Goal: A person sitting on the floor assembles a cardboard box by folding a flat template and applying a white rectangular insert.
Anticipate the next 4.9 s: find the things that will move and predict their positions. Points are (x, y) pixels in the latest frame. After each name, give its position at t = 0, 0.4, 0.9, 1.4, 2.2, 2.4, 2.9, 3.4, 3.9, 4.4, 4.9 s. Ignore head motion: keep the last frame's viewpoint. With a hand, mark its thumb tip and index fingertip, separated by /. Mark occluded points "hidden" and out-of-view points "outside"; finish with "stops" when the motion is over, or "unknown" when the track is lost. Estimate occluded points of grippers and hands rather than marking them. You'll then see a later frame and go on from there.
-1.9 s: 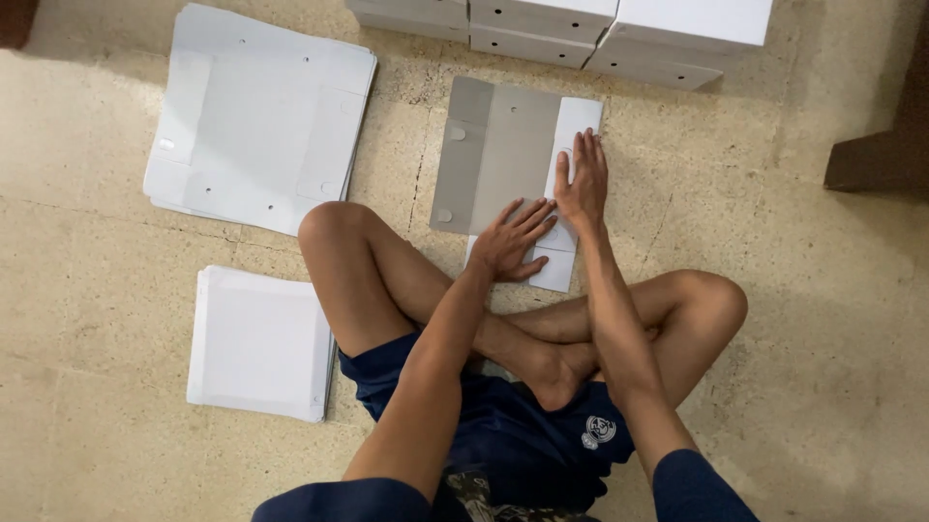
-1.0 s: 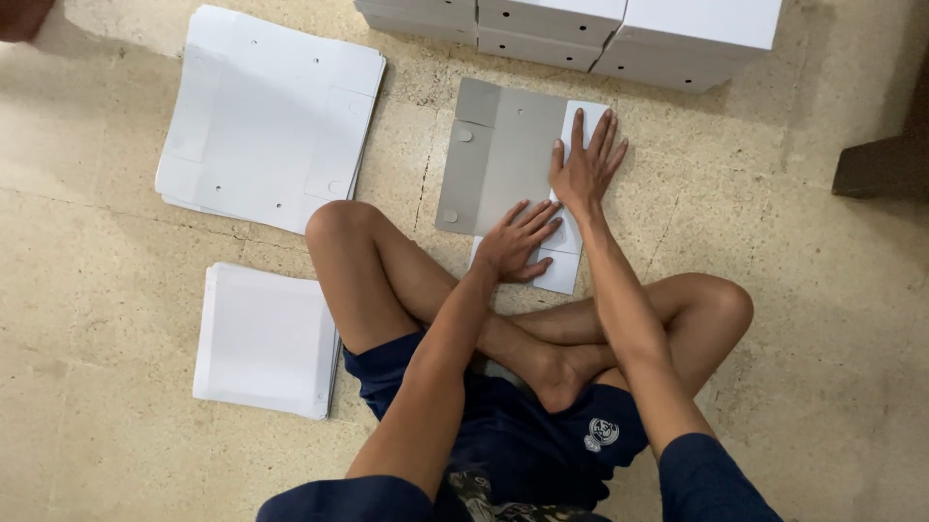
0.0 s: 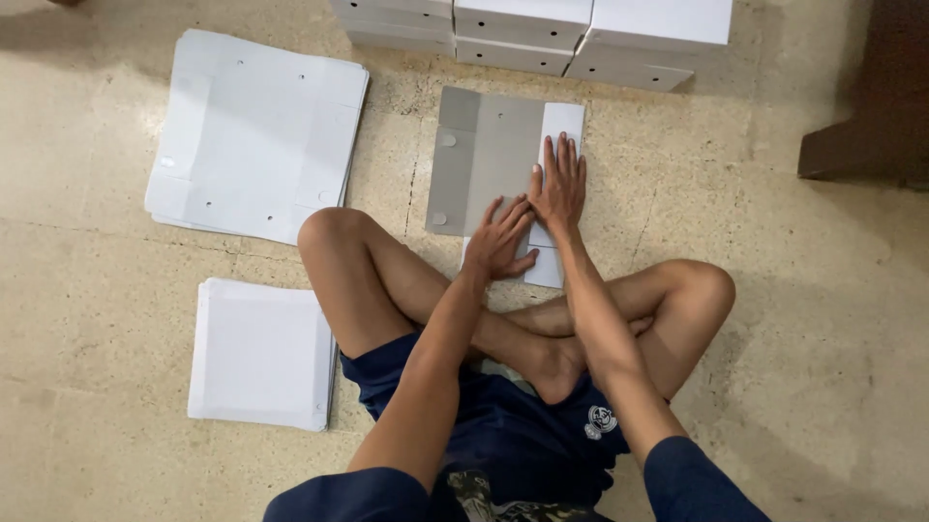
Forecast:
grey and white cardboard box template: (507, 186) (511, 195) (511, 203) (515, 208) (526, 203) (527, 200) (529, 195) stops
left hand: (536, 255)/(534, 214) (523, 251)/(523, 220) (531, 242)/(514, 222) (528, 239)/(514, 222) (484, 263)/(494, 229) (477, 233)/(490, 208) (493, 167)/(497, 146) (476, 230)/(497, 161) (478, 245)/(496, 170) (491, 162)/(459, 131) (517, 142)/(498, 109)
right hand: (534, 167)/(546, 137) (536, 209)/(547, 182) (511, 240)/(539, 213) (490, 277)/(524, 235) (491, 271)/(502, 237) (494, 268)/(502, 235) (497, 264)/(504, 231) (497, 264)/(506, 230) (489, 277)/(506, 225) (482, 281)/(507, 214) (479, 287)/(504, 215)

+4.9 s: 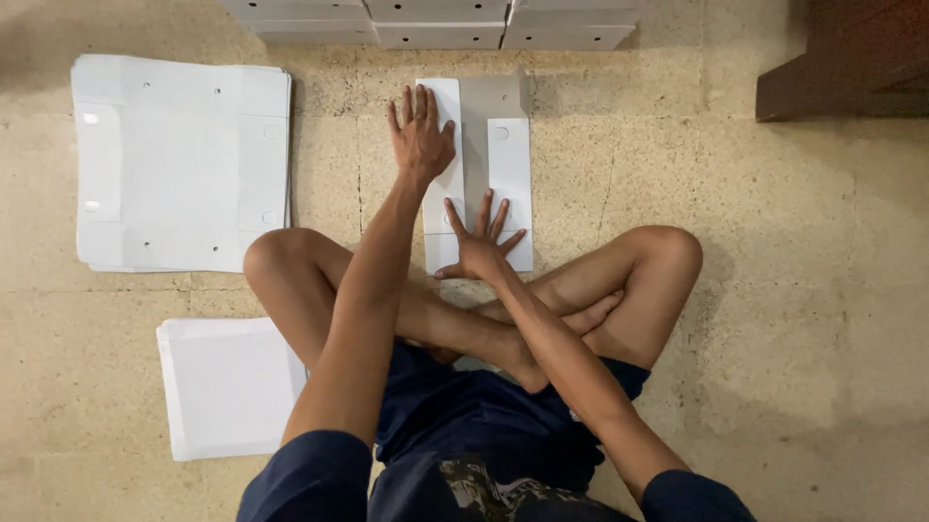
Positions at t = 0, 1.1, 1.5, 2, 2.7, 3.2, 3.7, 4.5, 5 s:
grey and white cardboard box template: (476, 174) (467, 179) stops
left hand: (450, 122)/(425, 90) (440, 166)/(430, 131) (441, 200)/(433, 164) (475, 230)/(465, 194) (499, 262)/(495, 210) (499, 261)/(501, 210) (500, 256)/(503, 207) stops
right hand: (436, 277)/(450, 200) (424, 277)/(451, 202) (428, 275)/(456, 202) (466, 255)/(484, 198) (489, 180)/(532, 151) (475, 156)/(500, 125) (475, 129)/(501, 104) (469, 114)/(498, 85) (466, 122)/(498, 86)

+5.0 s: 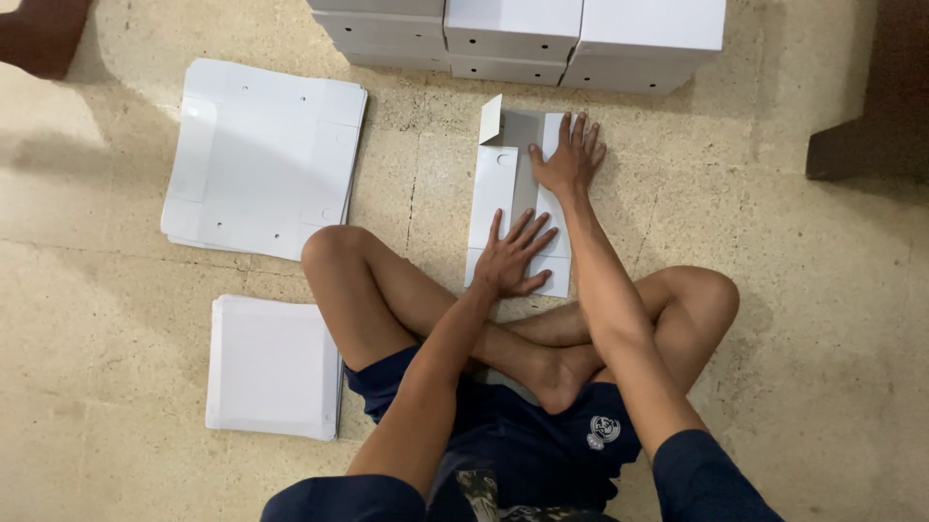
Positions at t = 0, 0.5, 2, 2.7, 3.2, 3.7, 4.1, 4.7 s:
grey and white cardboard box template: (523, 203) (527, 205) (533, 209) (529, 210) (537, 230) (537, 241) stops
left hand: (548, 274)/(558, 230) (547, 271)/(558, 229) (494, 162)/(492, 127) (481, 150)/(512, 112) (488, 167)/(489, 145) (486, 203)/(495, 162) (482, 203)/(493, 171) (484, 189)/(485, 154)
right hand: (532, 146)/(568, 114) (530, 162)/(560, 130) (569, 170)/(585, 146) (591, 141)/(598, 142) (576, 153)/(591, 145) (593, 191)/(582, 162) (587, 208)/(574, 174) (591, 207)/(577, 174)

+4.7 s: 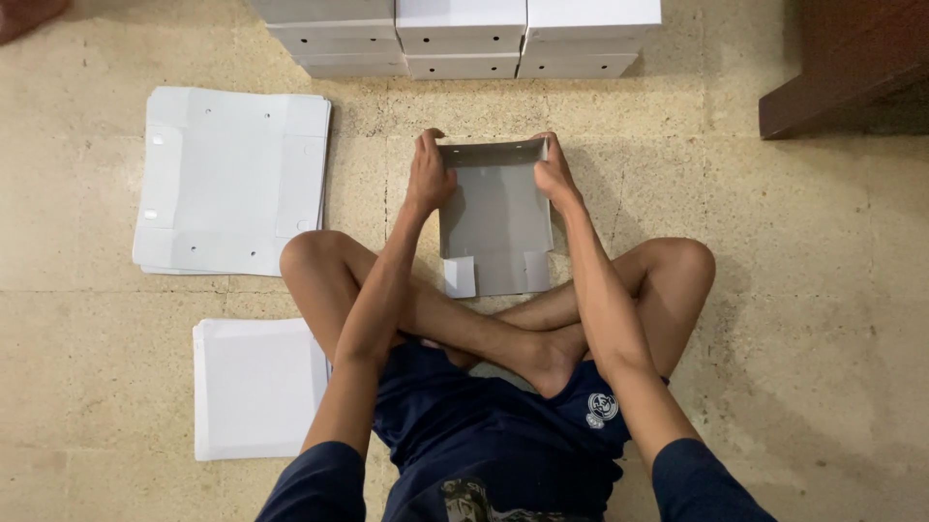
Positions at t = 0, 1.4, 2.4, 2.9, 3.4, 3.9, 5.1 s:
left hand: (445, 170)/(442, 135) (556, 147)/(550, 147) (546, 155)/(548, 146) (549, 158)/(547, 146) (551, 158)/(548, 144) (544, 161)/(546, 146) (541, 142)/(542, 141)
right hand: (546, 172)/(529, 142) (558, 154)/(555, 138) (558, 145)/(560, 160) (554, 146)/(554, 160) (556, 149)/(548, 159) (558, 147)/(548, 159) (546, 145)/(542, 154)

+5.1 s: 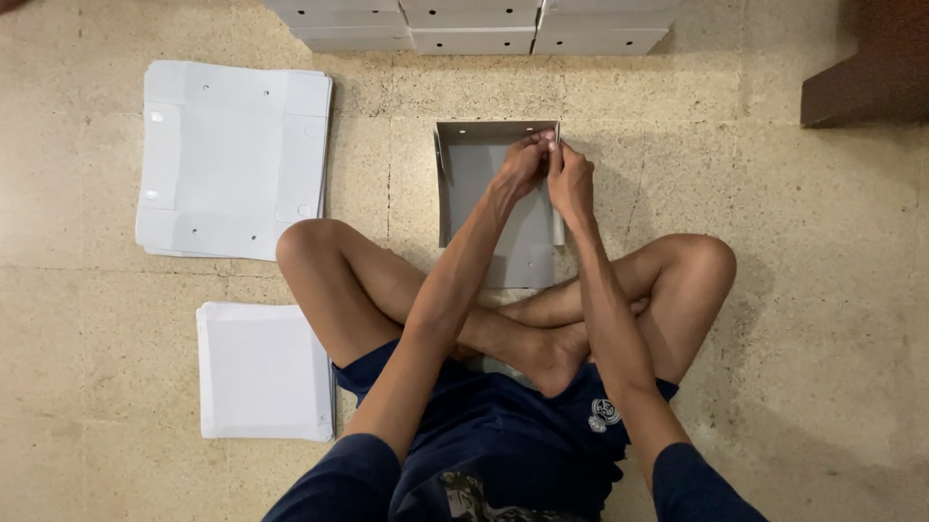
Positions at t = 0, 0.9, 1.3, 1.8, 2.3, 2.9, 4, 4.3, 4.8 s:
grey and white cardboard box template: (498, 202) (501, 189) (502, 191) (502, 188) (506, 187) (503, 188) (499, 173) (504, 194) (501, 215)
left hand: (553, 134)/(555, 133) (547, 132)/(546, 132) (547, 136)/(545, 136) (549, 134)/(546, 135) (552, 132)/(548, 132) (548, 133)/(544, 133) (578, 189)/(580, 191) (554, 238)/(552, 227) (476, 245)/(421, 219)
right hand: (554, 145)/(550, 152) (557, 125)/(554, 133) (556, 126)/(563, 125) (550, 131)/(554, 141) (561, 125)/(560, 141) (556, 126)/(554, 138) (593, 179)/(596, 173) (570, 254)/(569, 267) (575, 231)/(585, 220)

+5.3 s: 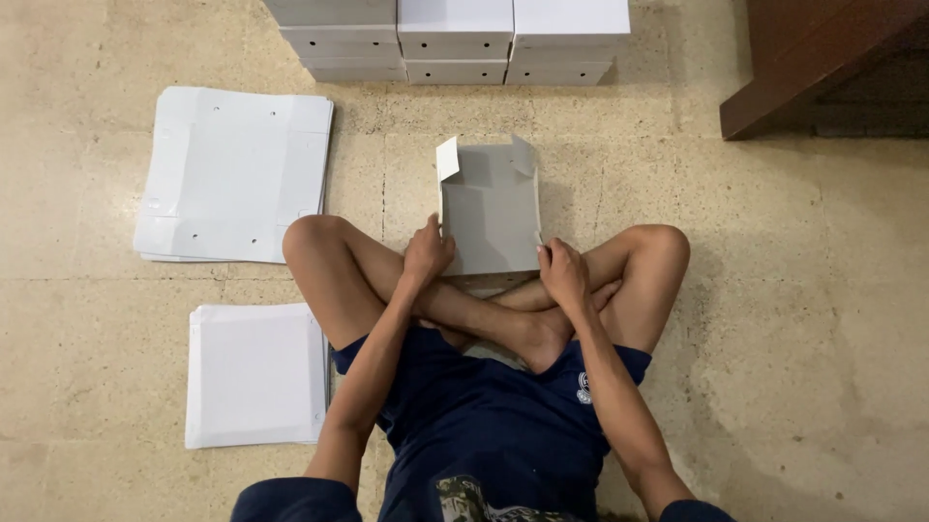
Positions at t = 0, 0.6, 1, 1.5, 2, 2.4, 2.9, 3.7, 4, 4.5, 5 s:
left hand: (447, 243)/(433, 218) (433, 255)/(430, 261) (432, 256)/(432, 262) (434, 255)/(435, 261) (436, 253)/(431, 259) (436, 257)/(428, 262) (437, 252)/(428, 255) (437, 255)/(431, 256) (435, 255)/(431, 259) (452, 237)/(437, 242) (543, 269)/(540, 258)
right hand: (540, 246)/(548, 255) (540, 240)/(549, 254) (540, 238)/(549, 252) (542, 241)/(549, 252) (541, 238)/(549, 250) (540, 238)/(548, 251) (540, 237)/(549, 251) (541, 241)/(549, 253) (540, 241)/(549, 255) (542, 239)/(549, 237) (540, 240)/(547, 234)

